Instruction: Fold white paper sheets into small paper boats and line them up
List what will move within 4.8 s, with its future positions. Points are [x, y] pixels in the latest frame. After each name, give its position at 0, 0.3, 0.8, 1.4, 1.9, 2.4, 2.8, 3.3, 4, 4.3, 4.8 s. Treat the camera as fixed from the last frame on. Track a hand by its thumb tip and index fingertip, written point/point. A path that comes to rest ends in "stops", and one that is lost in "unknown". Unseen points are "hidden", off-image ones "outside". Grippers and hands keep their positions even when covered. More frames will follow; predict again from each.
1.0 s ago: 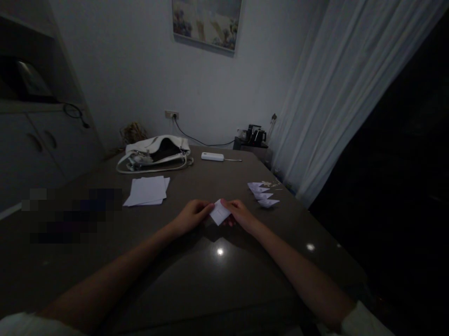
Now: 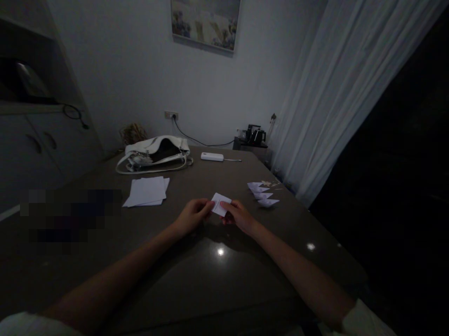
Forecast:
folded white paper: [221, 204] [223, 207] [223, 218] [225, 221] [218, 207] [215, 205] [215, 206] [216, 205] [217, 202] [216, 201] [213, 192]
left hand: [217, 202]/[212, 215] [218, 205]/[212, 217] [219, 210]/[213, 223] [219, 213]/[213, 226] [214, 203]/[208, 215] [211, 201]/[204, 213] [211, 201]/[203, 214] [211, 202]/[204, 214] [213, 210]/[213, 210] [212, 208]/[211, 210] [214, 203]/[213, 211]
right hand: [220, 201]/[219, 212] [224, 196]/[224, 213] [220, 206]/[222, 216] [221, 207]/[226, 216] [224, 199]/[230, 214] [230, 192]/[229, 206] [226, 200]/[227, 206] [227, 201]/[228, 205] [228, 198]/[225, 198] [226, 200]/[224, 200] [222, 203]/[223, 198]

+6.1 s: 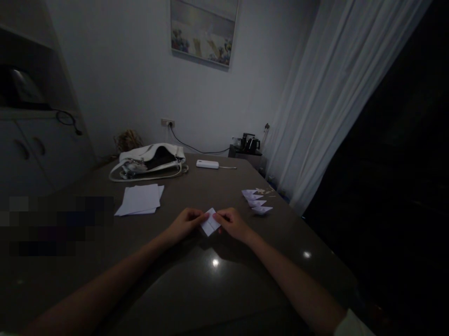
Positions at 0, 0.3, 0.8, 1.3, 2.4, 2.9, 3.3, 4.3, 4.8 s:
folded white paper: [210, 222] [209, 222] [208, 222] [209, 213] [212, 209] [212, 211] [214, 211] [212, 214] [212, 215]
left hand: [210, 215]/[207, 226] [210, 213]/[208, 225] [209, 211]/[205, 222] [204, 207]/[198, 218] [208, 216]/[208, 206] [208, 214]/[210, 209] [209, 212]/[212, 208] [208, 212]/[209, 205] [209, 213]/[209, 209]
right hand: [213, 215]/[218, 227] [212, 218]/[213, 227] [209, 228]/[212, 234] [213, 215]/[217, 223] [220, 212]/[216, 203] [220, 212]/[216, 208] [219, 209]/[216, 205] [217, 210]/[223, 212] [216, 211]/[220, 208]

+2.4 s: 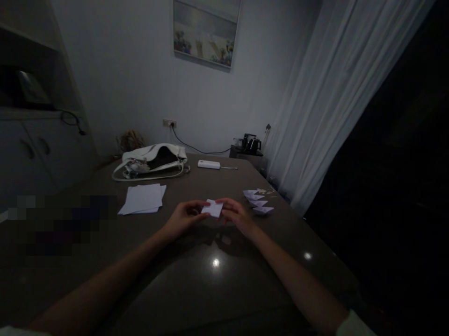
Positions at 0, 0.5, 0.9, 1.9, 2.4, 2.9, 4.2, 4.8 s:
folded white paper: [213, 208] [214, 211] [216, 210] [214, 214] [214, 214] [216, 222] [219, 219] [218, 224]
left hand: [210, 215]/[210, 205] [210, 213]/[212, 208] [211, 212]/[213, 207] [210, 211]/[211, 204] [211, 212]/[211, 208] [213, 217]/[216, 215] [211, 215]/[207, 224] [214, 219]/[211, 228]
right hand: [221, 212]/[217, 202] [221, 211]/[218, 207] [221, 209]/[217, 204] [218, 210]/[224, 212] [218, 211]/[221, 208] [216, 213]/[216, 214] [218, 209]/[219, 211] [215, 214]/[215, 216]

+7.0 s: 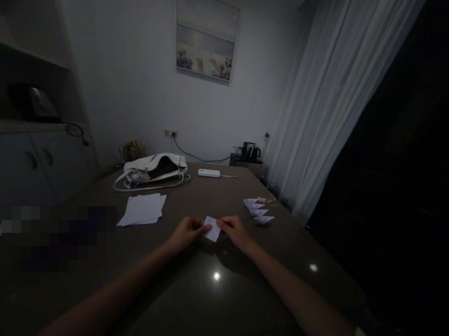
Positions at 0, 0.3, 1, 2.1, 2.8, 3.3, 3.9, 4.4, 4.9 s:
left hand: [213, 226]/[209, 234] [211, 223]/[206, 235] [212, 229]/[210, 222] [211, 226]/[214, 220] [211, 227]/[212, 217] [212, 228]/[216, 222] [213, 228]/[216, 229] [214, 228]/[217, 229] [215, 228]/[218, 233]
right hand: [217, 220]/[219, 232] [220, 217]/[220, 227] [217, 222]/[215, 218] [215, 225]/[214, 219] [214, 228]/[216, 215] [214, 224]/[212, 219] [217, 221]/[215, 218] stops

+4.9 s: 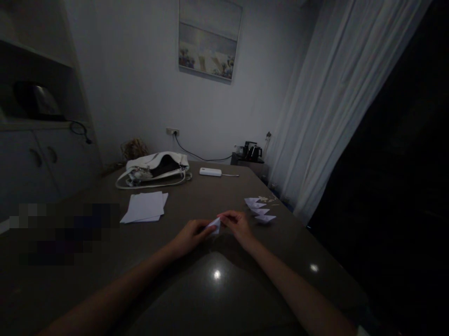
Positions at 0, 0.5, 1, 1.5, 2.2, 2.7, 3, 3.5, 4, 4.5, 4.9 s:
folded white paper: [215, 225] [215, 225] [215, 225] [210, 219] [206, 232] [209, 227] [208, 227] [211, 220] [214, 218] [206, 234] [206, 238]
left hand: [216, 227]/[219, 231] [216, 227]/[218, 234] [216, 225]/[216, 235] [214, 218]/[215, 226] [209, 216]/[205, 229] [211, 220]/[206, 236] [211, 219]/[206, 236] [213, 222]/[205, 237] stops
right hand: [220, 217]/[218, 217] [220, 216]/[219, 218] [220, 215]/[218, 217] [213, 225]/[212, 229] [211, 232]/[213, 237] [213, 228]/[215, 233] [214, 227]/[215, 232] [215, 225]/[216, 230] [217, 222]/[218, 227] [211, 236]/[213, 240] [212, 238]/[214, 242]

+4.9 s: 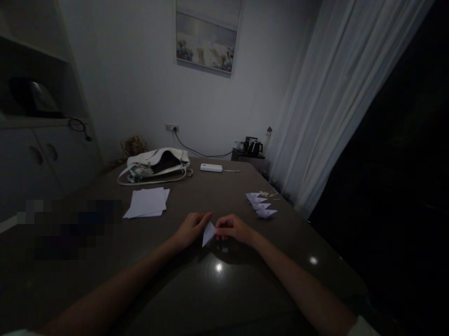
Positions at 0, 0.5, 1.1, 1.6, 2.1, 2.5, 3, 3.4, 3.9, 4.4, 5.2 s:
folded white paper: [208, 232] [211, 220] [213, 213] [216, 213] [219, 214] [214, 223] [209, 234] [217, 217] stops
left hand: [214, 214]/[205, 230] [216, 217]/[209, 232] [216, 218]/[210, 235] [217, 218]/[208, 235] [218, 220]/[209, 236] [218, 220]/[212, 235] [215, 215]/[207, 233] [216, 215]/[219, 218] [218, 222]/[221, 214] [218, 226]/[224, 222] [216, 219]/[218, 214]
right hand: [214, 232]/[216, 236] [216, 221]/[216, 227] [218, 218]/[218, 226] [220, 215]/[220, 223] [220, 216]/[219, 226] [216, 225]/[217, 236] [212, 235]/[214, 244] [220, 217]/[220, 226] [219, 216]/[221, 220] [217, 219]/[219, 222] [218, 221]/[217, 215]

